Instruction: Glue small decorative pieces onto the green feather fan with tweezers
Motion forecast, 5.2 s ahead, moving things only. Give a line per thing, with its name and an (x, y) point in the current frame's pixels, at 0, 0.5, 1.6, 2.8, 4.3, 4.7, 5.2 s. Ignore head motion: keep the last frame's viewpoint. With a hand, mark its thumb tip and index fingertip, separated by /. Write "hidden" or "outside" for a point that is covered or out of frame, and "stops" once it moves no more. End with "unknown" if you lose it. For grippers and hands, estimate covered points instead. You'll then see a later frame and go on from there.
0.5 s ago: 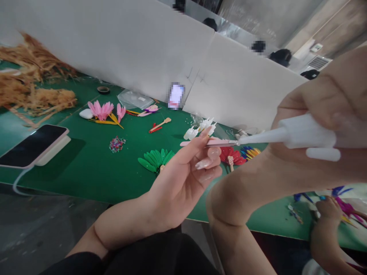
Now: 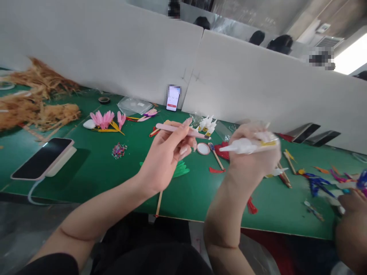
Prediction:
pink tweezers: (182, 131) (242, 92) (187, 162) (185, 164) (185, 162) (184, 161) (184, 159)
small white glue bottle with yellow label: (251, 145) (218, 186) (227, 178) (220, 175) stops
left hand: (190, 124)/(193, 135) (259, 81)/(257, 106) (194, 164)/(189, 170) (192, 167)/(185, 172) (193, 164)/(185, 168) (193, 162)/(184, 166) (194, 160)/(186, 165)
right hand: (268, 130)/(270, 141) (224, 170)/(217, 167) (221, 179)/(222, 174) (221, 183)/(231, 179) (184, 181)/(187, 177) stops

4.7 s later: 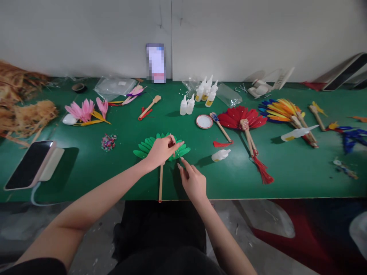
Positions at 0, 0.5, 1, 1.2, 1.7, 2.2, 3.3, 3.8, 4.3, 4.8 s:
pink tweezers: (173, 144) (171, 141) (170, 143) (171, 143) (168, 139) (169, 137) (157, 138) (152, 141) (140, 137) (135, 133)
left hand: (184, 143)/(175, 150) (184, 141)/(175, 148) (182, 142)/(174, 150) (182, 142)/(174, 151) (181, 140)/(172, 148) (185, 135)/(173, 147) (168, 122)/(163, 148) (160, 124)/(163, 151) (148, 120)/(152, 149) (154, 125)/(147, 148)
right hand: (180, 167)/(182, 160) (180, 166)/(181, 158) (179, 166)/(180, 158) (179, 167)/(181, 159) (196, 170)/(199, 172) (207, 168)/(202, 169) (221, 172)/(214, 175) (185, 178)/(185, 173) (184, 169)/(172, 171) (180, 164)/(169, 169)

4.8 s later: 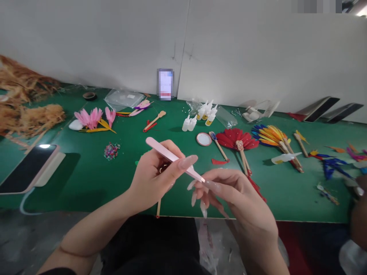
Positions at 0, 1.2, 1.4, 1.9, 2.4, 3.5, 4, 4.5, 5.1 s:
pink tweezers: (175, 159) (162, 156) (165, 157) (169, 162) (170, 164) (163, 158) (168, 170) (168, 168) (157, 171)
left hand: (193, 156)/(180, 169) (168, 144)/(167, 165) (171, 143)/(169, 165) (176, 148)/(173, 170) (184, 154)/(174, 172) (171, 139)/(166, 167) (180, 151)/(168, 191) (170, 151)/(176, 184) (162, 151)/(159, 188)
right hand: (202, 183)/(193, 186) (200, 182)/(186, 184) (199, 185)/(189, 192) (190, 197)/(189, 194) (194, 192)/(192, 200) (192, 175)/(186, 180) (204, 184)/(195, 187) (236, 160)/(230, 180) (223, 190)/(211, 208)

